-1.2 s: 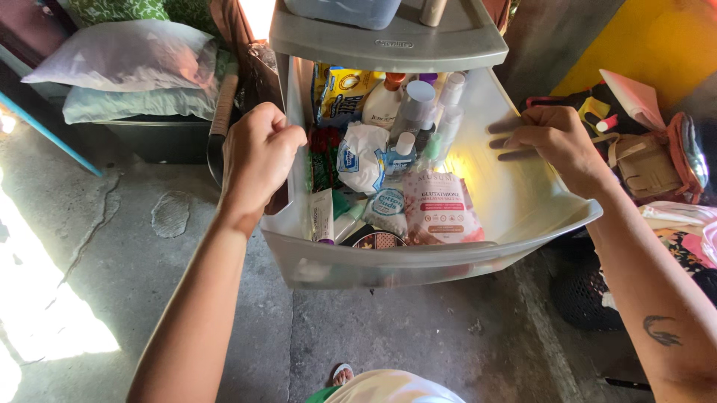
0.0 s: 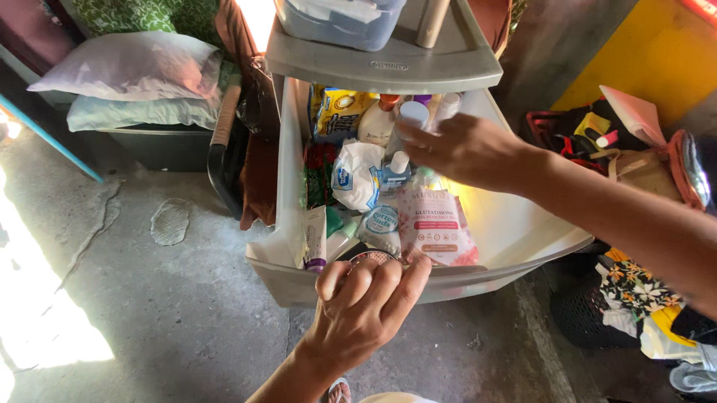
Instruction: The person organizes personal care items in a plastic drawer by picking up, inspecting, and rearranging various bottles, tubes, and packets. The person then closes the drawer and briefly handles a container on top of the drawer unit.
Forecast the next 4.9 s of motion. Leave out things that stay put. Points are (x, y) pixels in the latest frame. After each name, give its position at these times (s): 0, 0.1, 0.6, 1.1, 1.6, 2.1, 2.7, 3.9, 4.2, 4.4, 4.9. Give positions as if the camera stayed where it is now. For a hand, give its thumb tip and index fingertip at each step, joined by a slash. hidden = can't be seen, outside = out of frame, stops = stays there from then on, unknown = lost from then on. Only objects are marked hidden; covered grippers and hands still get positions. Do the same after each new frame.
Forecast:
translucent plastic drawer of toiletries: (409, 207) (407, 206) (397, 177) (395, 167) (396, 150) (380, 132) (377, 127) (370, 135) stops
left hand: (407, 282)/(423, 258) (410, 277)/(423, 255) (388, 233)/(401, 213) (393, 209)/(403, 191) (389, 175)/(398, 163) (368, 141)/(378, 118) (367, 128)/(373, 98) (364, 99)/(318, 40) (329, 40)/outside (339, 42)/outside (329, 53)/outside
right hand: (434, 154)/(412, 145) (418, 138)/(388, 131) (416, 119)/(399, 105) (457, 125)/(445, 112) (500, 54)/(485, 49) (507, 55)/(477, 65) (469, 118)/(473, 67) (417, 50)/(435, 4) (419, 47)/outside (419, 52)/(443, 13) (415, 64)/(434, 34)

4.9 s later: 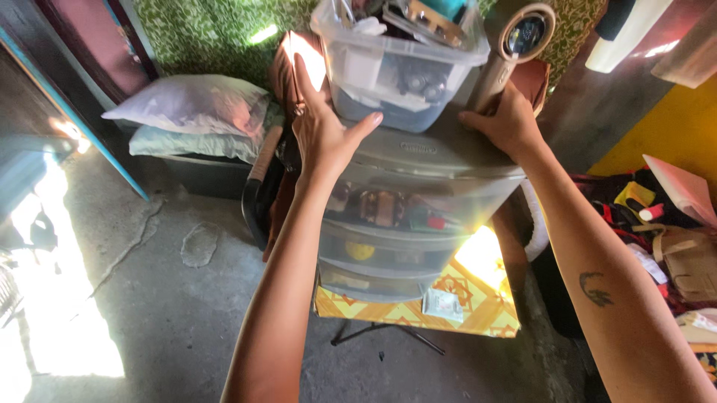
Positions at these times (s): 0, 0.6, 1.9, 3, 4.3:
coiled white cable: (350, 16) (350, 16) outside (377, 2) hidden
left hand: (378, 113)/(291, 53) (298, 22)/(304, 10) outside (332, 108)/(311, 76) (335, 223)/(309, 197)
right hand: (463, 119)/(486, 91) (460, 139)/(490, 110) (540, 113)/(543, 117) (499, 58)/(499, 44) (472, 233)/(492, 206)

